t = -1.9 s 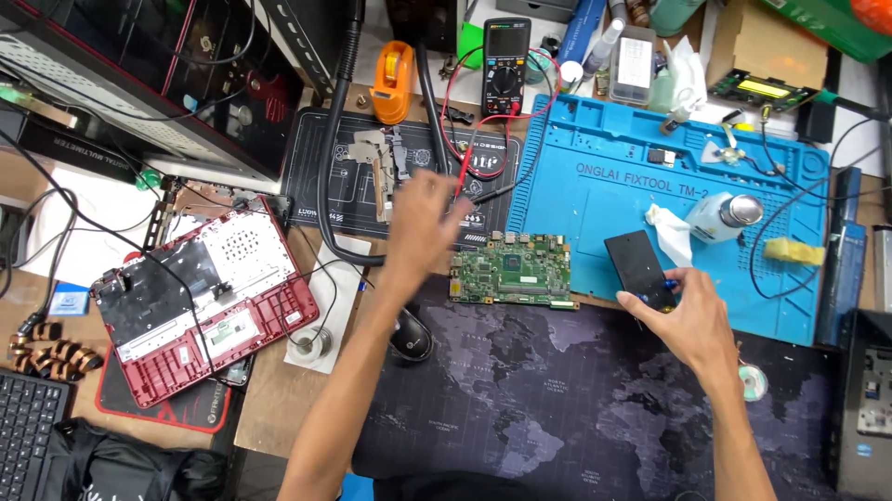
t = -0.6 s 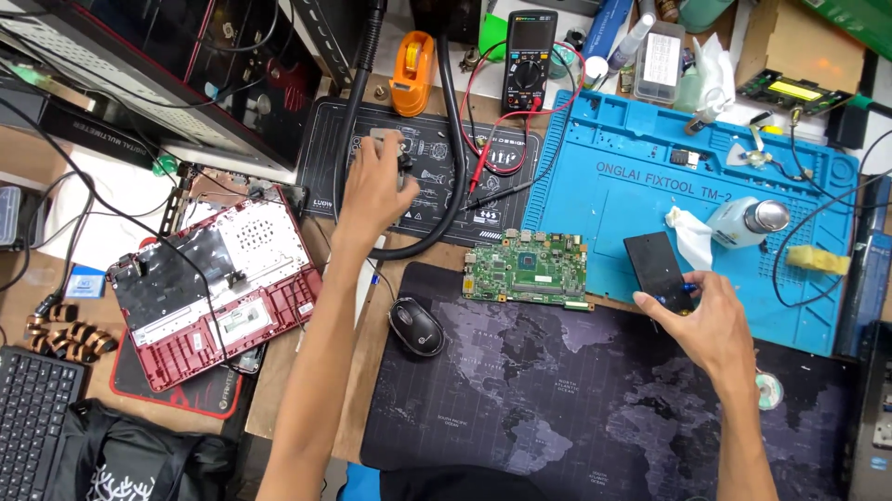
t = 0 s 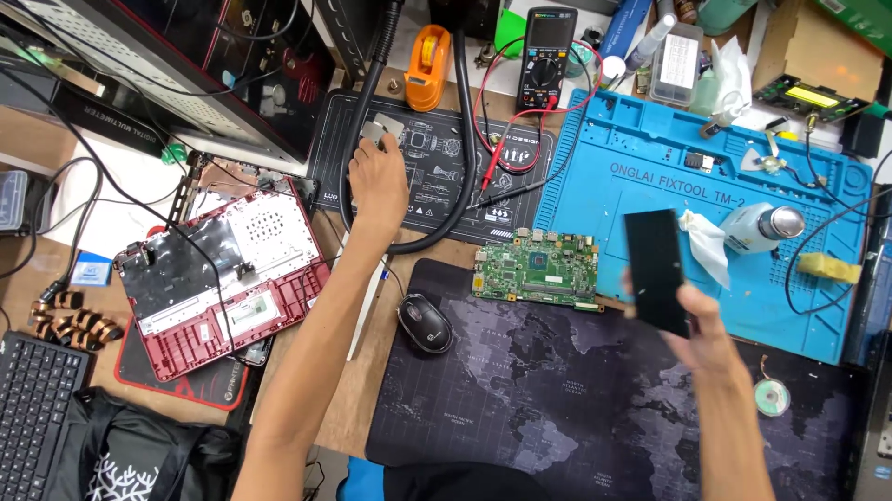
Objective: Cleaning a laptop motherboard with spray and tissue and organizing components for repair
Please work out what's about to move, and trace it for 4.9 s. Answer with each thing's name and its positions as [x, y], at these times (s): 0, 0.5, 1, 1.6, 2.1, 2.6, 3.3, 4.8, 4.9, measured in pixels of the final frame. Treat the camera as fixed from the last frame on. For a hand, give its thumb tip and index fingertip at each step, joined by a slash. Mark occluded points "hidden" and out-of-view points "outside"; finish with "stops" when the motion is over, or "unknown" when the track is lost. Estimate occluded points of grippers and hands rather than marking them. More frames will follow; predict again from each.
black board holder with coloured knobs: [656, 271] [483, 193] [438, 154] stops
flat metal heatsink plate: [381, 136] [382, 130] [383, 131] [379, 132] [379, 129] [385, 120] [389, 124] [399, 122] [401, 124]
left hand: [384, 180]/[384, 147] [388, 155]/[389, 151] [383, 160]/[381, 154] [383, 167]/[382, 161] [387, 167]/[378, 155] [383, 143]/[386, 146] [403, 143]/[387, 153] stops
right hand: [678, 292]/[633, 255] [493, 186]/[499, 167] [451, 151]/[455, 142] [452, 160]/[468, 133] [435, 182]/[442, 141] [438, 183]/[444, 150] [438, 183]/[435, 159] stops

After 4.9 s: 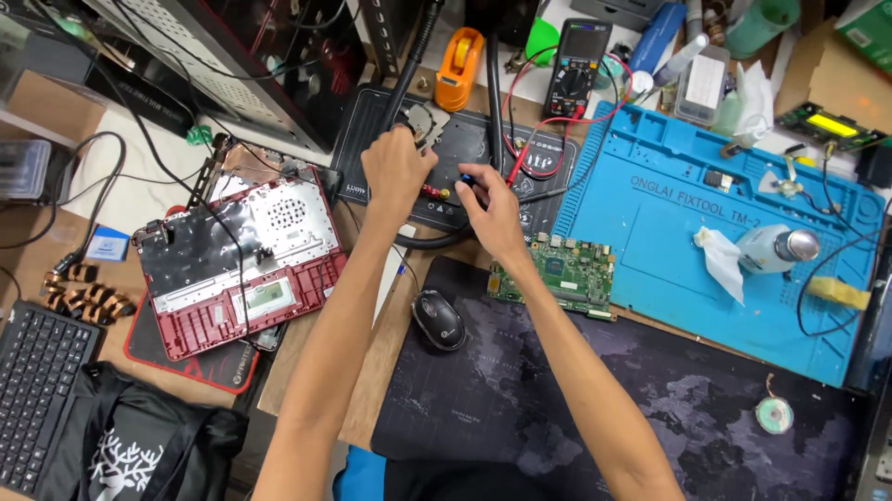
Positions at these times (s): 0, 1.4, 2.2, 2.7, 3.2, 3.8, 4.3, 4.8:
flat metal heatsink plate: [424, 125] [285, 224] stops
small black plastic part: hidden [309, 272] [364, 226] [371, 120] [385, 107] [383, 118] stops
green laptop motherboard: [555, 276] [555, 276] [555, 276] [555, 276] [555, 276] [555, 276] [549, 275] [526, 250]
left hand: [427, 151]/[408, 151] [278, 243]/[284, 242] [348, 203]/[362, 194] [376, 122]/[358, 112] [377, 121]/[392, 81] [436, 168]/[442, 144] [479, 240]/[487, 225] [464, 239]/[468, 229]
right hand: [458, 184]/[458, 166] [309, 245]/[296, 231] [361, 239]/[348, 225] [416, 270]/[406, 256] [449, 291]/[437, 281] [532, 280]/[531, 258] [551, 308]/[567, 245] [521, 283]/[552, 227]

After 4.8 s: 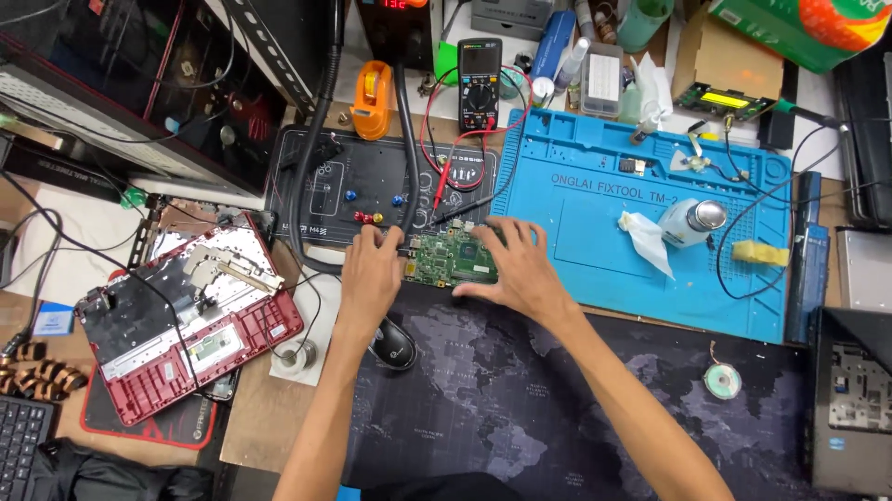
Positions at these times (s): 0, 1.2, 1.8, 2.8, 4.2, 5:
green laptop motherboard: [460, 257] [467, 257] [475, 257] [487, 256] stops
pump bottle with metal cap: [691, 221] [691, 221] [691, 221] [720, 193] [742, 59] [742, 59]
crumpled white tissue: [645, 241] [645, 241] [645, 241] [645, 241] [715, 155] [750, 111]
yellow sponge: [761, 253] [761, 253] [761, 253] [761, 253] [761, 253] [763, 174]
left hand: [396, 257]/[397, 247] [429, 257]/[425, 227] [444, 260]/[427, 227] [511, 277]/[502, 231] [485, 299]/[496, 234] [485, 304]/[498, 238]
right hand: [451, 290]/[471, 233] [449, 157]/[453, 157] [711, 142]/[715, 148] [704, 213]/[743, 179] [736, 171]/[747, 142] [774, 182]/[794, 175]

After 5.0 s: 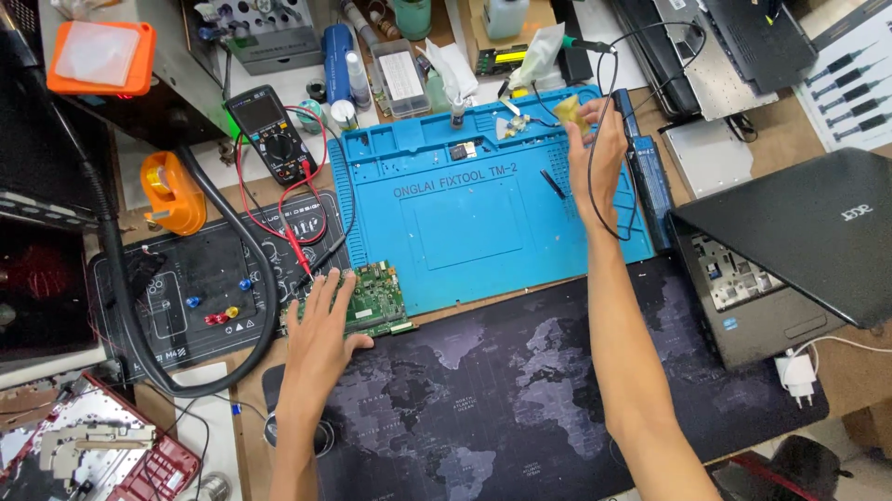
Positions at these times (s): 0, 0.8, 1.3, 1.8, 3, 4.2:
green laptop motherboard: [354, 303] [350, 302] [349, 305] [351, 309] [114, 431] [79, 483]
yellow sponge: [570, 113] [551, 95] stops
short black stick: [552, 185] [535, 156] hidden hidden hidden hidden
black wired mouse: [301, 433] [301, 433] [301, 433] [301, 433] [301, 433] [275, 442]
left hand: [371, 345]/[353, 277] [371, 340]/[353, 274] [367, 339]/[348, 275] [366, 352]/[344, 281] [135, 463]/[17, 466] [153, 433]/[92, 423]
right hand: [570, 122]/[581, 111] [540, 160]/[538, 154] [527, 123]/[509, 104] [373, 358]/[344, 282] [133, 451]/[80, 435] [265, 475]/[233, 429]

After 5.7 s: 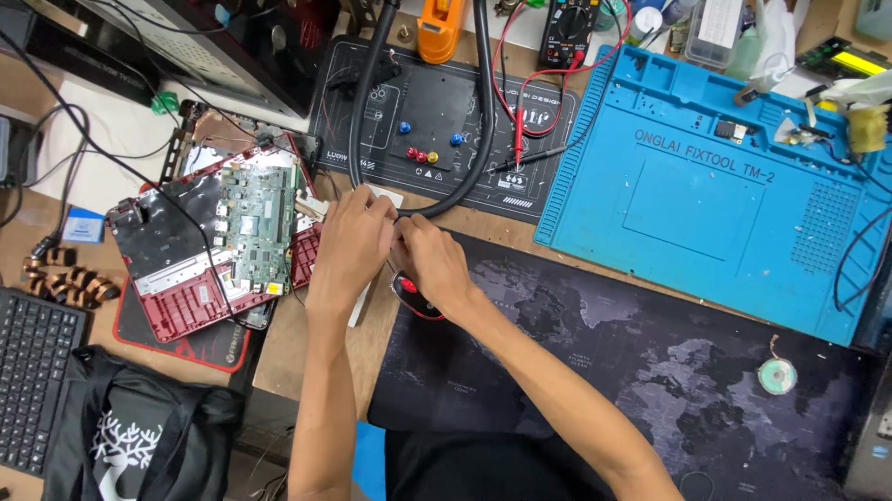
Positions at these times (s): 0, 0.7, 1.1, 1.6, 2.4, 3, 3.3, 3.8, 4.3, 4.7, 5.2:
green solder wick spool: [776, 376] [776, 376] [776, 376] [776, 376] [776, 376] [770, 377] [726, 331] [676, 194] [805, 50] hidden hidden
left hand: [383, 221]/[388, 223] [458, 197]/[469, 195] [417, 200]/[422, 199] [417, 200]/[419, 198] [587, 263]/[582, 258] [669, 310]/[672, 306] [703, 326]/[700, 316] [668, 213]/[671, 189] [675, 231]/[676, 213] [670, 224]/[676, 231] [855, 405]/[841, 424]
right hand: [399, 248]/[403, 246] [435, 239]/[442, 240] [403, 254]/[410, 246] [407, 268]/[411, 254] [846, 166]/[850, 135] [765, 367]/[821, 360] [742, 335]/[778, 331] [719, 201]/[721, 191] outside/[840, 39] [868, 191]/[878, 156] outside

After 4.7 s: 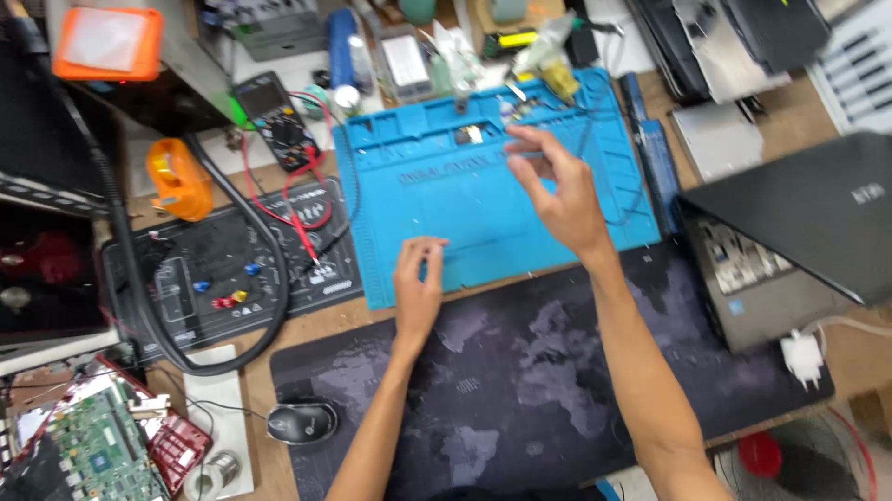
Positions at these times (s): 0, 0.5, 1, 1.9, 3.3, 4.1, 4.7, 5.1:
black Acer laptop: [789, 237] [789, 237] [798, 232] [760, 220] [475, 225] [453, 189] stops
left hand: [435, 246]/[448, 246] [654, 301]/[657, 321] [715, 304]/[695, 275] [640, 325]/[630, 265] [377, 294]/[348, 262] [394, 273]/[355, 251] [383, 282]/[358, 260] [371, 275]/[357, 254]
right hand: [513, 161]/[508, 130] outside outside outside [457, 189]/[447, 202] [410, 82]/[412, 48] [500, 196]/[525, 155] [536, 225]/[556, 207]

